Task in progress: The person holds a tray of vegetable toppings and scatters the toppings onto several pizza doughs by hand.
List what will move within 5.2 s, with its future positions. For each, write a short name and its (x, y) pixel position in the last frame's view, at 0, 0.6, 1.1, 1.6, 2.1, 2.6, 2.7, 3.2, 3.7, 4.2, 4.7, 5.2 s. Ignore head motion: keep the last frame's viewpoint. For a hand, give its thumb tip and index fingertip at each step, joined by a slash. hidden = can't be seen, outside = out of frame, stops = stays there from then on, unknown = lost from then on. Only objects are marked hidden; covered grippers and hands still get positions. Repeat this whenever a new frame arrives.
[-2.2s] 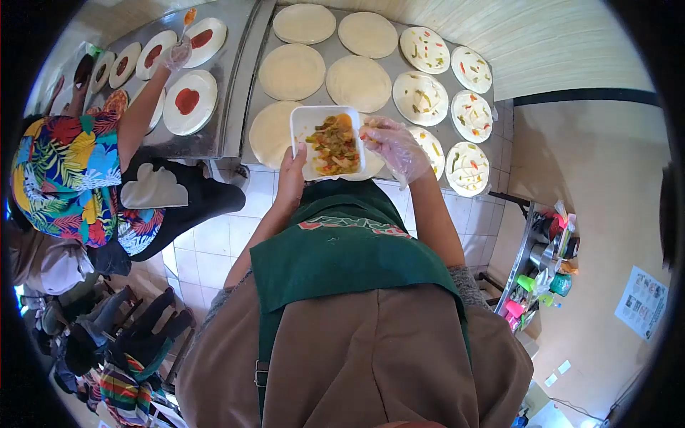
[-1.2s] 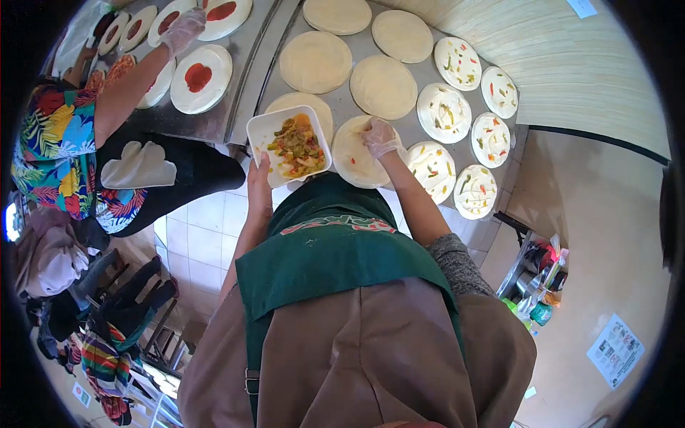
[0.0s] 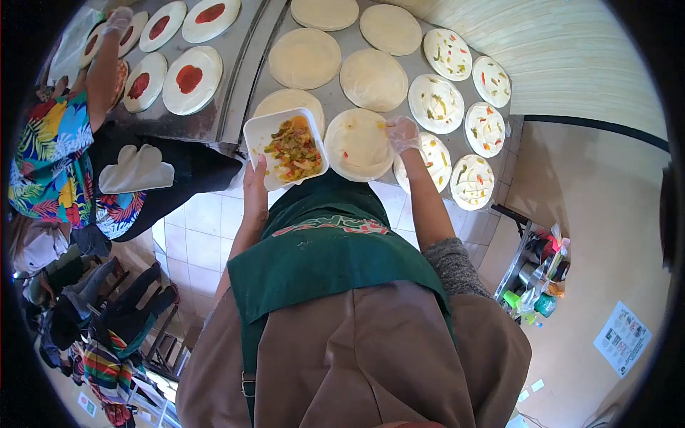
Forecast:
white foam tray of vegetable toppings: (286, 148) (292, 147) (304, 139) (312, 142) (310, 147) (289, 145) (289, 147) (280, 144) (291, 147) (303, 155) (301, 160) (272, 158)
left hand: (259, 156)/(265, 151) (265, 155)/(271, 151) (278, 144)/(285, 140) (286, 146)/(294, 144) (283, 151)/(290, 149) (264, 152)/(271, 150) (263, 154)/(270, 151) (253, 152)/(262, 150) (267, 154)/(274, 150) (279, 161)/(287, 158) (275, 167)/(283, 159) (247, 170)/(255, 165)
right hand: (387, 127)/(389, 124) (388, 145)/(393, 145) (375, 147)/(378, 146) (341, 157)/(337, 153) (351, 144)/(350, 139) (368, 136)/(372, 128) (373, 137)/(376, 130) (358, 163)/(363, 159) (347, 154)/(348, 151) (317, 175)/(319, 166) (345, 162)/(336, 153) (362, 161)/(364, 157)

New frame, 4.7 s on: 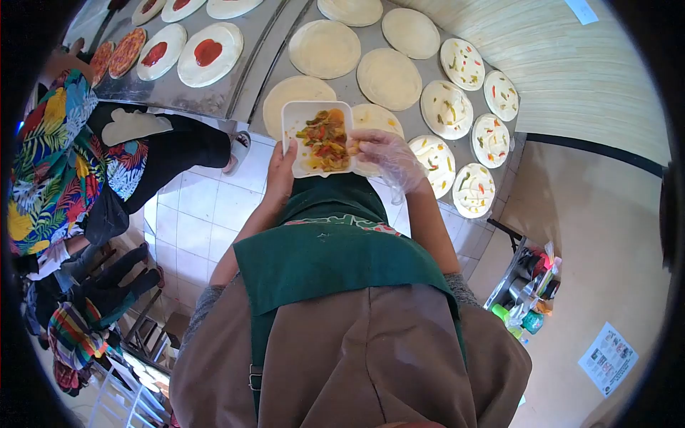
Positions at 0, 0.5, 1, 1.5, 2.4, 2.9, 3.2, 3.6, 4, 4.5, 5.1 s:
white foam tray of vegetable toppings: (318, 138) (288, 133) (286, 136) (295, 139) (295, 137) (306, 135) (307, 135) (308, 137) (297, 139) (295, 144) (302, 142)
left hand: (292, 141)/(300, 137) (262, 141)/(269, 139) (258, 143)/(267, 140) (271, 144)/(278, 141) (269, 142)/(276, 140) (282, 139)/(288, 136) (284, 138)/(288, 136) (283, 139)/(291, 138) (272, 143)/(278, 143) (269, 150)/(274, 146) (277, 146)/(282, 144)
right hand: (364, 143)/(355, 135) (373, 152)/(375, 149) (371, 137)/(369, 136) (308, 147)/(306, 143) (374, 109)/(373, 108) (312, 147)/(317, 140) (316, 145)/(316, 136) (361, 127)/(347, 125) (377, 129)/(371, 127) (367, 131)/(371, 135) (362, 148)/(361, 147)

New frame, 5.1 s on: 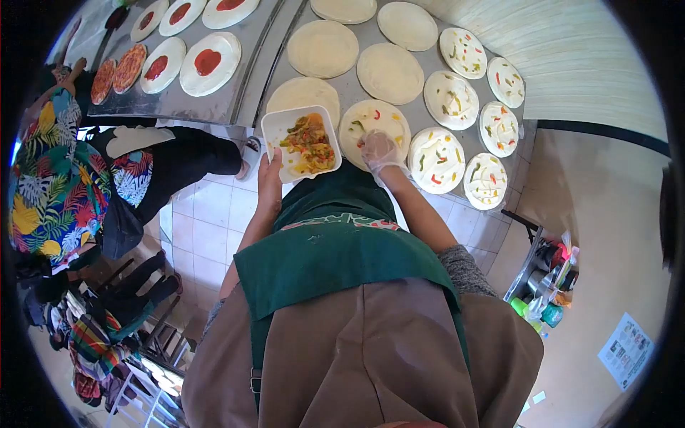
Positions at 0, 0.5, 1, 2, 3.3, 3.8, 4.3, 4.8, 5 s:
white foam tray of vegetable toppings: (301, 143) (308, 137) (306, 141) (308, 136) (333, 126) (343, 104) (331, 88) (328, 76) (327, 73)
left hand: (276, 149)/(282, 147) (283, 141)/(291, 139) (277, 145)/(284, 143) (279, 140)/(287, 138) (307, 130)/(316, 128) (320, 107)/(325, 106) (310, 92)/(313, 94) (306, 78)/(312, 82) (304, 76)/(309, 80)
right hand: (365, 145)/(364, 145) (332, 140)/(333, 140) (329, 146)/(332, 144) (388, 133)/(388, 130) (349, 143)/(352, 137) (390, 81)/(385, 79) (381, 79)/(380, 78) (376, 51)/(374, 51) (383, 42)/(381, 41)

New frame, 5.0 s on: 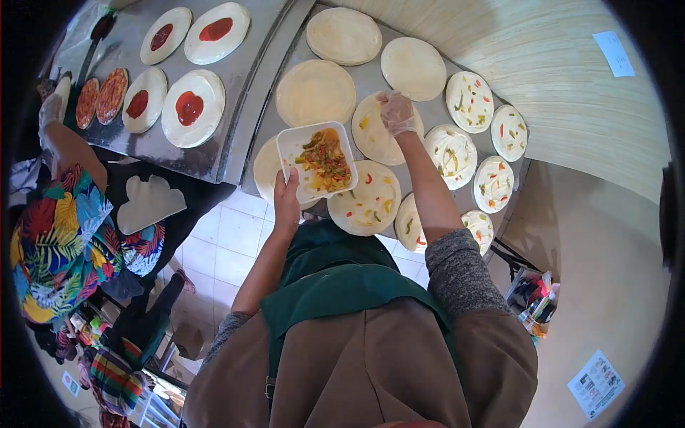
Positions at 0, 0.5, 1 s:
white foam tray of vegetable toppings: (317, 160) (339, 142) (334, 135)
left hand: (292, 169)/(298, 165) (316, 145)/(323, 144) (309, 137)/(314, 136)
right hand: (383, 102)/(381, 99) (340, 133)/(339, 125) (395, 96)/(395, 93)

